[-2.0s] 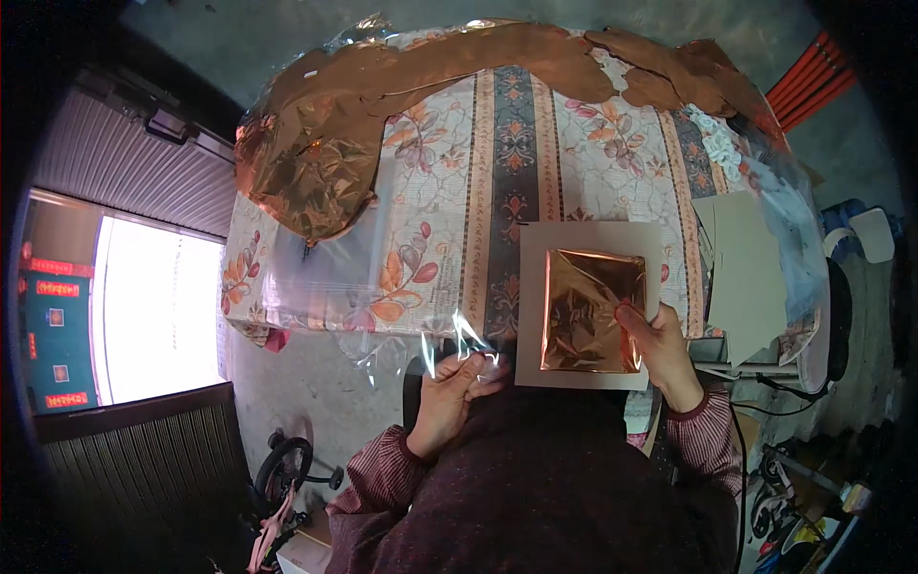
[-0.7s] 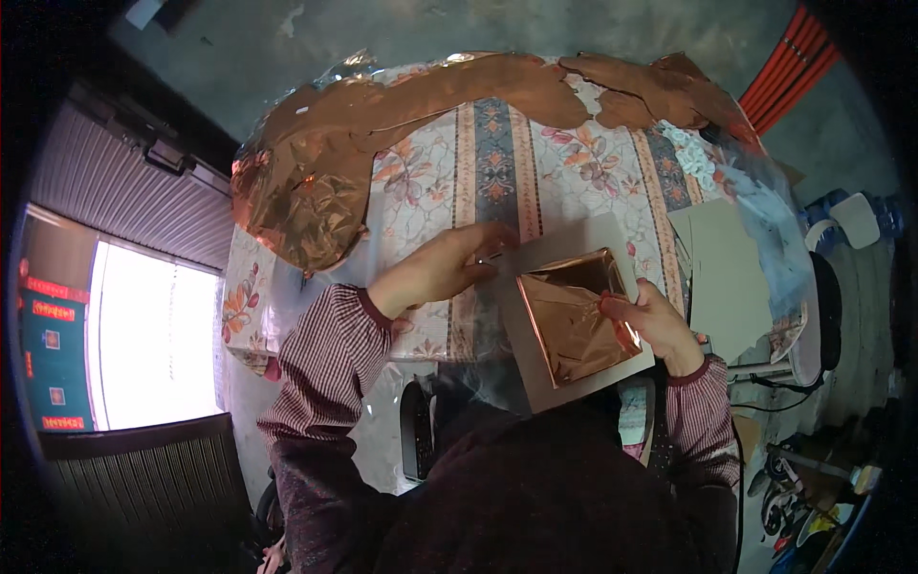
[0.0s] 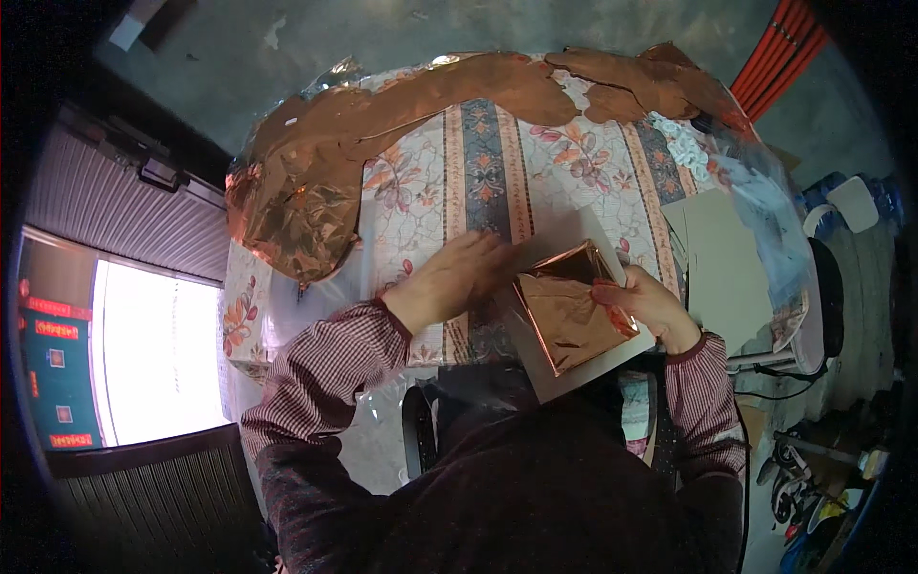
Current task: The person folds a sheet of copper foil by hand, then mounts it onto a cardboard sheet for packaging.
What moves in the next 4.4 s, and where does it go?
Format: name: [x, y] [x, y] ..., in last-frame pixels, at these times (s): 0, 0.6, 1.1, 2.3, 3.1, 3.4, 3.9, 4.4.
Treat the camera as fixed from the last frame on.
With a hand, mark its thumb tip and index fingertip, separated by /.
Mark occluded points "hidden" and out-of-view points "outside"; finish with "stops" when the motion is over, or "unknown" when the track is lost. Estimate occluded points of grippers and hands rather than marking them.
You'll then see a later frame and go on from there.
folded copper foil: [574, 309] [573, 303] [562, 296] [553, 302] [552, 302] [546, 303] [542, 294] [539, 299]
grey cardboard sheet: [571, 304] [568, 300] [558, 291] [549, 297] [547, 299] [538, 300] [527, 292] [521, 300]
clear plastic bag with printed warning: [485, 337] [496, 334] [489, 303] [487, 311] [486, 310] [488, 310] [486, 302] [486, 303]
left hand: [495, 280]/[514, 267] [516, 364]/[542, 353] [514, 347]/[529, 309] [517, 349]/[496, 260] [519, 350]/[500, 261] [530, 342]/[506, 257] [548, 338]/[527, 250] [548, 341]/[528, 261]
right hand: [594, 294]/[588, 294] [593, 287]/[593, 296] [578, 282]/[581, 292] [567, 291]/[562, 288] [577, 295]/[572, 300] [565, 297]/[561, 302] [557, 288]/[556, 297] [548, 263]/[550, 229]

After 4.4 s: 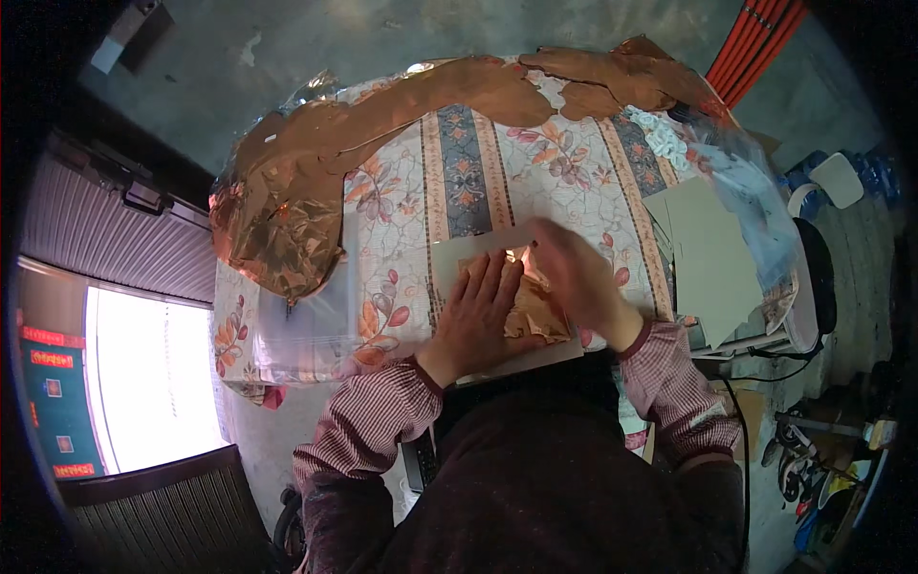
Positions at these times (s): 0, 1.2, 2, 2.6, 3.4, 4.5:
clear plastic bag with printed warning: [473, 307] [481, 307] [489, 306] [486, 305] [484, 295] [510, 288]
left hand: [538, 341]/[512, 262] [538, 341]/[509, 258] [557, 342]/[531, 249] [520, 348]/[496, 271] [526, 353]/[511, 275] [531, 380]/[533, 368]
right hand: [531, 263]/[532, 229] [551, 273]/[552, 283] [552, 285]/[560, 293] [553, 294]/[548, 288] [546, 300]/[539, 285] [559, 331]/[557, 312]

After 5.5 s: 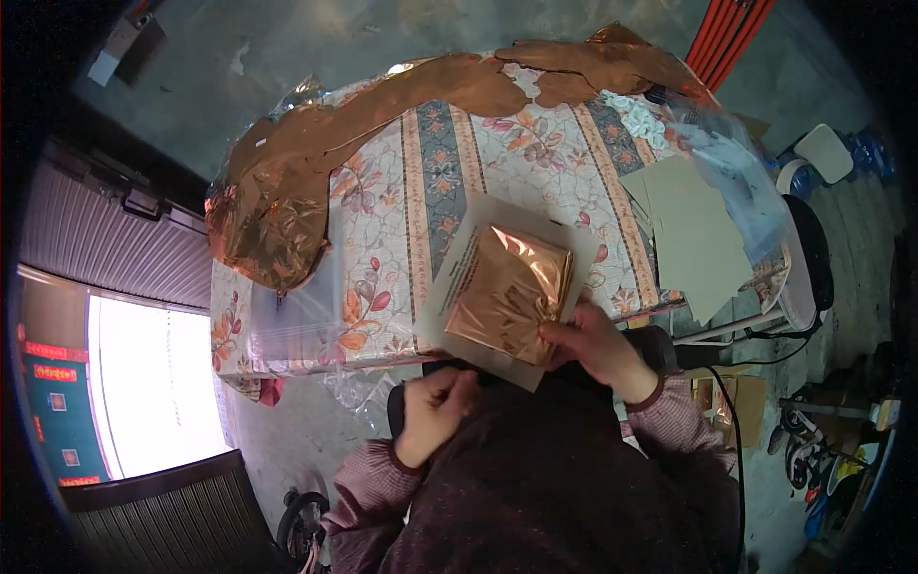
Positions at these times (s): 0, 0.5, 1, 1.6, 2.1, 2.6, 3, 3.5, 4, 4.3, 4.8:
folded copper foil: [508, 293] [509, 281] [501, 285] [486, 304] [482, 311] [480, 310] [477, 310] [496, 273] [502, 265] [498, 269] [494, 289]
grey cardboard sheet: [506, 291] [503, 282] [493, 285] [478, 307] [476, 311] [474, 310] [472, 310] [496, 274] [505, 262] [500, 266] [497, 287]
clear plastic bag with printed warning: [493, 287] [489, 282] [482, 285] [472, 305] [472, 310] [471, 308] [469, 308] [493, 271] [501, 260] [497, 263] [494, 285]
left hand: [470, 371]/[472, 372] [493, 332]/[468, 256] [498, 341]/[474, 257] [529, 334]/[510, 255] [529, 322]/[519, 263] [528, 303]/[517, 257] [525, 300]/[514, 256] [450, 336]/[465, 327] [481, 359]/[476, 341] [475, 359]/[467, 338] [467, 377]/[461, 355]
right hand: [544, 321]/[534, 312] [536, 302]/[530, 304] [526, 306]/[520, 307] [510, 331]/[499, 330] [514, 331]/[501, 334] [512, 335]/[497, 331] [509, 342]/[495, 327] [522, 309]/[509, 307] [523, 308]/[508, 296] [519, 313]/[508, 297] [527, 335]/[508, 330]

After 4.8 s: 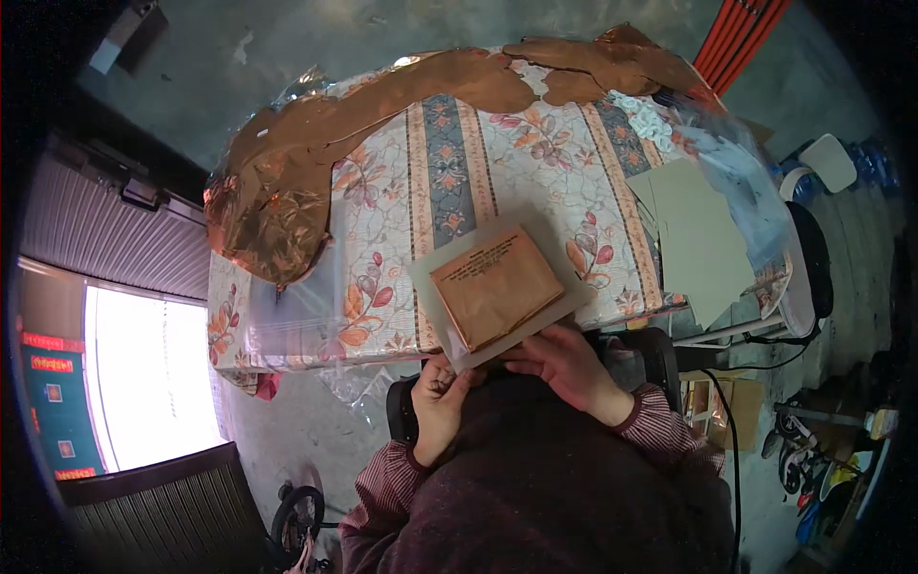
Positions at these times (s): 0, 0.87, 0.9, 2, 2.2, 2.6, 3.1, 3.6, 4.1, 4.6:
folded copper foil: [496, 287] [515, 303] [515, 302] [505, 313] [505, 312] [509, 308] [506, 307] stops
grey cardboard sheet: [499, 286] [516, 302] [516, 301] [505, 307] [505, 306] [509, 304] [506, 302] [503, 302] stops
clear plastic bag with printed warning: [496, 283] [514, 297] [513, 297] [503, 304] [502, 303] [506, 301] [505, 301] stops
left hand: [468, 375]/[462, 353] [476, 389]/[473, 373] [476, 388]/[473, 373] [485, 227]/[486, 241] [489, 228]/[488, 246] [498, 221]/[498, 232] [510, 215]/[504, 227] [448, 253]/[445, 260] [446, 236]/[443, 231] [466, 392]/[471, 379]
right hand: [529, 335]/[510, 329] [570, 342]/[565, 335] [569, 343]/[565, 337] [559, 347]/[551, 350] [558, 347]/[551, 350] [559, 347]/[551, 353] [559, 345]/[552, 349] [556, 343]/[549, 349] stops

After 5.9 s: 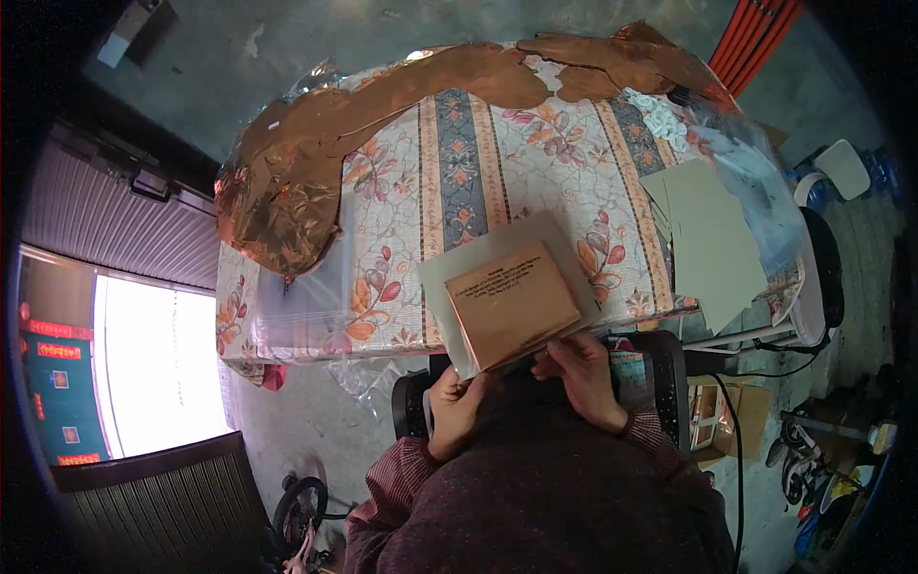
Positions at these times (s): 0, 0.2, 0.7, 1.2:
folded copper foil: [512, 304] [513, 305] [506, 294] [504, 279]
grey cardboard sheet: [509, 296] [510, 297] [505, 288] [503, 274]
clear plastic bag with printed warning: [509, 298] [510, 299] [505, 291] [503, 279]
left hand: [482, 373]/[486, 364] [475, 372]/[483, 364] [472, 363]/[486, 369] [474, 353]/[474, 332]
right hand: [555, 344]/[546, 339] [557, 344]/[547, 340] [554, 325]/[544, 334] [550, 316]/[536, 323]

